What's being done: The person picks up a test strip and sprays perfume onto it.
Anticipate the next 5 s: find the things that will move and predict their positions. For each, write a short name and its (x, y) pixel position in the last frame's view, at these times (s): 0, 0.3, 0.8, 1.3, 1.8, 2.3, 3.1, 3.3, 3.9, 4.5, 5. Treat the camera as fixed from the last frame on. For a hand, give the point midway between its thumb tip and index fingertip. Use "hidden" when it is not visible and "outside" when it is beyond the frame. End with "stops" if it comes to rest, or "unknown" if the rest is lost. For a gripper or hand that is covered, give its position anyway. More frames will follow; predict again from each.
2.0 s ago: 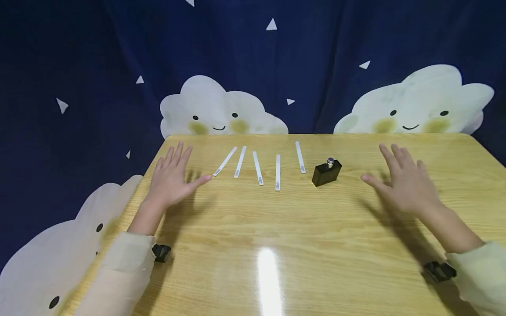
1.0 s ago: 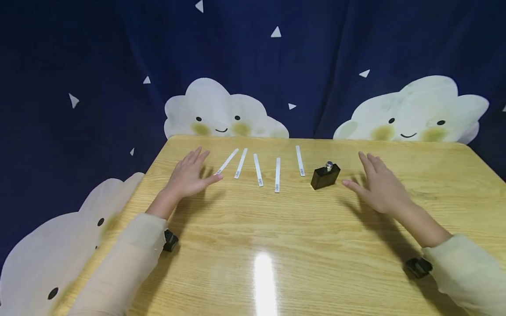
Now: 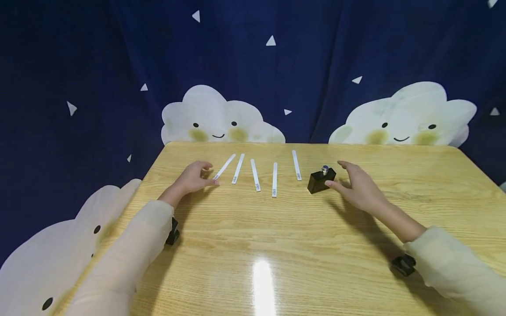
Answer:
white paper test strip: (225, 167) (225, 167) (225, 166) (225, 167) (225, 166) (225, 167) (224, 169) (223, 169) (228, 165) (234, 168) (244, 169)
left hand: (218, 173) (219, 175) (220, 176) (219, 177) (218, 176) (220, 176) (219, 176) (218, 176) (225, 175) (231, 178) (240, 181)
right hand: (335, 171) (330, 169) (324, 173) (322, 175) (324, 175) (324, 176) (323, 176) (323, 174) (324, 171) (331, 165) (318, 172)

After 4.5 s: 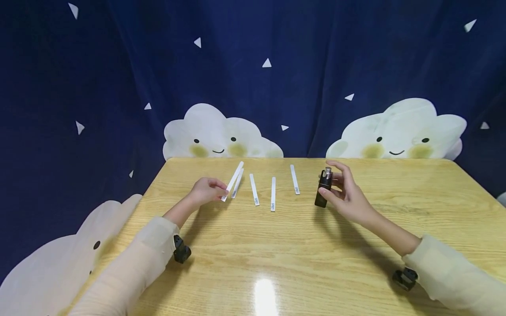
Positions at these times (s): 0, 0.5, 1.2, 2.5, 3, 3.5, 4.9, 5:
black perfume bottle: (324, 187) (317, 195) (305, 195) (309, 195) (311, 197) (315, 197) (319, 200) (319, 200)
white paper test strip: (232, 181) (242, 182) (261, 188) (268, 195) (267, 196) (266, 196) (222, 192) (221, 193)
left hand: (230, 190) (238, 193) (254, 199) (261, 206) (260, 207) (258, 207) (220, 201) (219, 201)
right hand: (326, 176) (314, 183) (298, 188) (300, 188) (302, 189) (307, 189) (315, 191) (314, 192)

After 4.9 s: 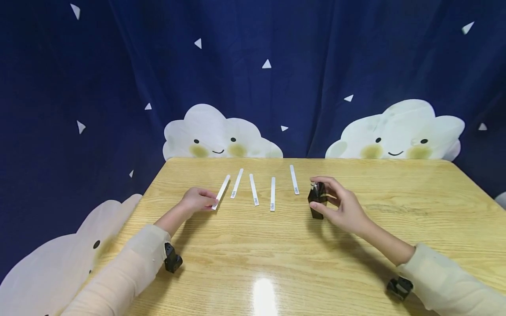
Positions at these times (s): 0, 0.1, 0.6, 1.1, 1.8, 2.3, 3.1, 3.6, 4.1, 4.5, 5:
black perfume bottle: (318, 200) (318, 200) (320, 201) (324, 203) (326, 203) (327, 204) (327, 205) (328, 207) (329, 207) (327, 206) (317, 199)
white paper test strip: (221, 191) (220, 192) (219, 204) stops
white paper test strip: (237, 183) (237, 183) (237, 183) (237, 183) (237, 183) (237, 184) (241, 185) (243, 185) (244, 183) (246, 183) (254, 190)
left hand: (220, 201) (219, 201) (215, 201) (221, 196) (234, 190) (237, 191) (236, 193) (236, 192) (239, 190) (241, 190) (247, 199)
right hand: (314, 191) (313, 192) (316, 193) (320, 195) (321, 196) (322, 197) (321, 198) (323, 200) (324, 200) (323, 198) (312, 192)

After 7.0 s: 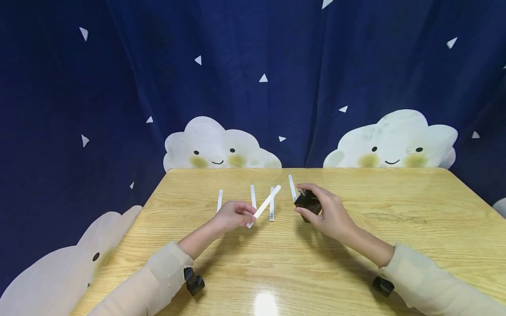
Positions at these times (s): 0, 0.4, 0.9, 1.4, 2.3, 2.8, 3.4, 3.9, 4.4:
black perfume bottle: (308, 205) (312, 204) (318, 205) (319, 207) (324, 208) (325, 209) (326, 211) stops
white paper test strip: (265, 205) (260, 206) (242, 202) (233, 203) (232, 197) stops
left hand: (258, 217) (254, 218) (239, 214) (232, 210) (243, 204) (256, 208) (253, 210) stops
right hand: (299, 198) (302, 198) (311, 197) (312, 198) (316, 199) (318, 200) (318, 202) stops

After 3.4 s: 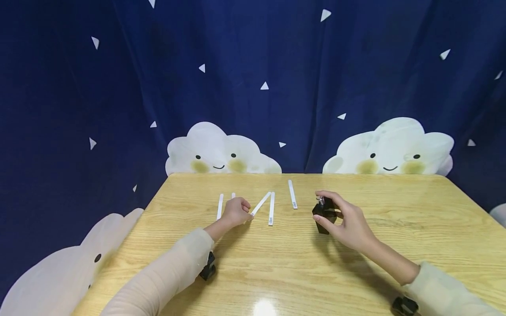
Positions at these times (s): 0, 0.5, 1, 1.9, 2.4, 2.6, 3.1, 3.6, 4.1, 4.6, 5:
black perfume bottle: (325, 214) (323, 216) (325, 217) (326, 218) (322, 216) (318, 214) (311, 209) (306, 206) (300, 205) (297, 202) (295, 202)
left hand: (254, 213) (254, 214) (254, 214) (255, 209) (255, 212) (255, 213) (257, 218) (257, 220) stops
right hand: (317, 206) (315, 208) (317, 209) (319, 208) (314, 208) (310, 206) (302, 202) (296, 200) (290, 197) (287, 196) (286, 196)

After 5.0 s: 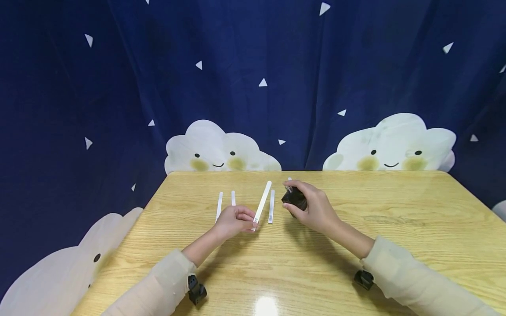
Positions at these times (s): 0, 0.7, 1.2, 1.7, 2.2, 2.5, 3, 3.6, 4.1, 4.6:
black perfume bottle: (295, 200) (299, 202) (307, 200) (316, 201) (316, 202) (317, 203) (319, 205) (321, 206) (327, 207) (329, 207)
white paper test strip: (262, 205) (258, 205) (254, 198) (249, 201) (247, 202) (248, 193) stops
left hand: (259, 222) (256, 220) (255, 212) (250, 207) (248, 207) (257, 208) (270, 212) stops
right hand: (286, 194) (290, 194) (299, 192) (306, 193) (307, 194) (308, 196) (311, 198) (312, 199) (318, 199) (320, 200)

